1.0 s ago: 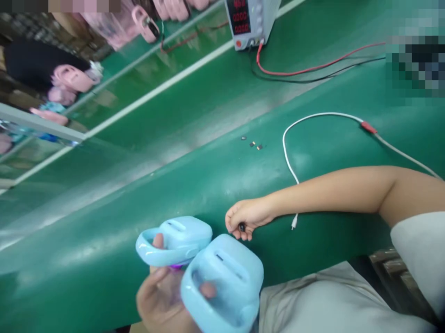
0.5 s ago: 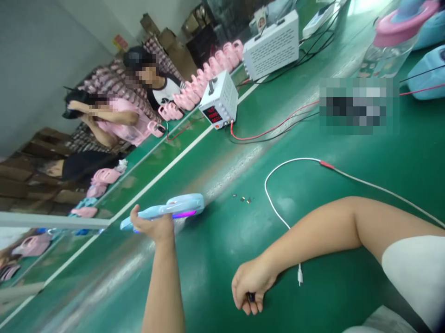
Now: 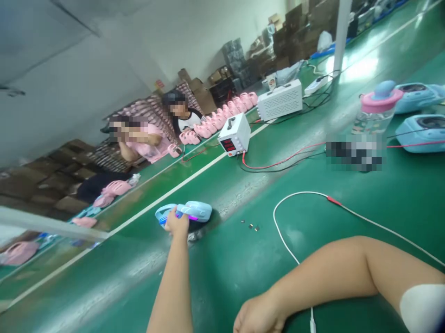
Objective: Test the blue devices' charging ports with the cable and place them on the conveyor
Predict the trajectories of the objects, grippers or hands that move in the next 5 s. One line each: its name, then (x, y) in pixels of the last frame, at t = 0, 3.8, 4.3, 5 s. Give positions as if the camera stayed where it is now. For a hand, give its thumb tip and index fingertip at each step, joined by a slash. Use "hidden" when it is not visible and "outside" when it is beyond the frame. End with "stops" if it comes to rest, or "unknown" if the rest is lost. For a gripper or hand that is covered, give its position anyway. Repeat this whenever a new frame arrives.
light blue speaker with handle: (172, 214) (136, 293) stops
light blue speaker with handle: (195, 212) (157, 281) stops
small black memory card: hidden (234, 303) outside hidden
right hand: outside (236, 304)/(235, 300) outside outside

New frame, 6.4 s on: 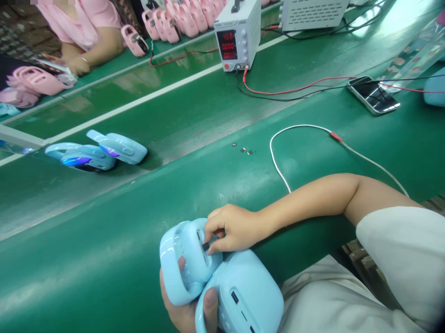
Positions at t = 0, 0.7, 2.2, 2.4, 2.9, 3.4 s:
light blue speaker with handle: (241, 294) (241, 294) (243, 291) (243, 291) (242, 292) (240, 305)
left hand: (210, 283)/(180, 259) (212, 286)/(180, 260) (215, 282)/(185, 257) (214, 281)/(183, 255) (211, 272)/(180, 256) (202, 277)/(182, 260)
right hand: (208, 255)/(209, 245) (208, 254)/(210, 246) (203, 260)/(207, 227) (201, 259)/(207, 226) (208, 234)/(204, 219) (207, 216)/(204, 210)

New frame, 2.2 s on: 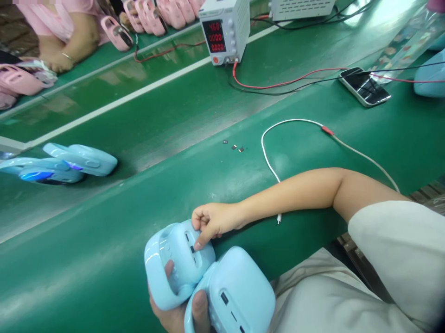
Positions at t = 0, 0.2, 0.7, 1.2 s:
light blue speaker with handle: (233, 292) (233, 292) (233, 292) (231, 306)
left hand: (203, 285)/(173, 261) (203, 284)/(171, 259) (201, 274)/(169, 260) (192, 280)/(170, 264)
right hand: (192, 263)/(197, 228) (190, 262)/(197, 228) (198, 236)/(194, 221) (197, 217)/(192, 212)

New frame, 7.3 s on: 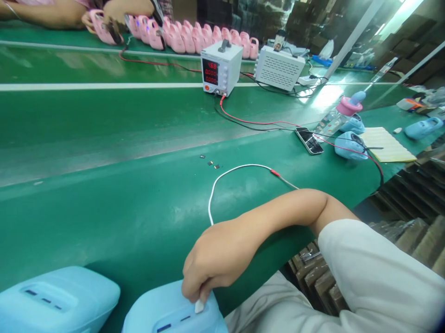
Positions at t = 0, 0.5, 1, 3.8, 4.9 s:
light blue speaker with handle: (61, 301) (61, 301) (61, 301) (37, 330) outside
light blue speaker with handle: hidden hidden outside (152, 326) (152, 326)
white charging cable with red tape: (240, 166) (240, 165) (245, 165) (240, 168) (260, 181)
right hand: (198, 302)/(212, 295) (205, 302)/(213, 295) (187, 290)/(181, 287) (113, 270)/(125, 266) (60, 309)/(72, 295)

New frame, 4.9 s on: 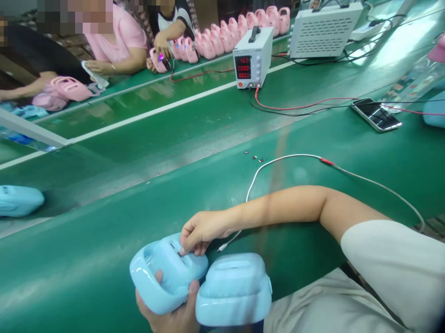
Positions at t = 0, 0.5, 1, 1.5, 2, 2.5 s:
light blue speaker with handle: (168, 271) (168, 271) (150, 233) (158, 148) (154, 152) (154, 152)
light blue speaker with handle: (234, 290) (234, 290) (234, 290) (234, 290) (234, 290) (236, 314)
small black memory card: (179, 253) (184, 240) (252, 158) stops
left hand: (196, 274)/(155, 271) (193, 280)/(152, 270) (179, 232)/(140, 222) (176, 151)/(146, 146) (165, 170)/(124, 159) (227, 330)/(204, 295)
right hand: (180, 258)/(184, 251) (179, 240)/(186, 238) (254, 156)/(253, 158) (268, 211)/(267, 206) (260, 227)/(258, 223) (250, 307)/(239, 283)

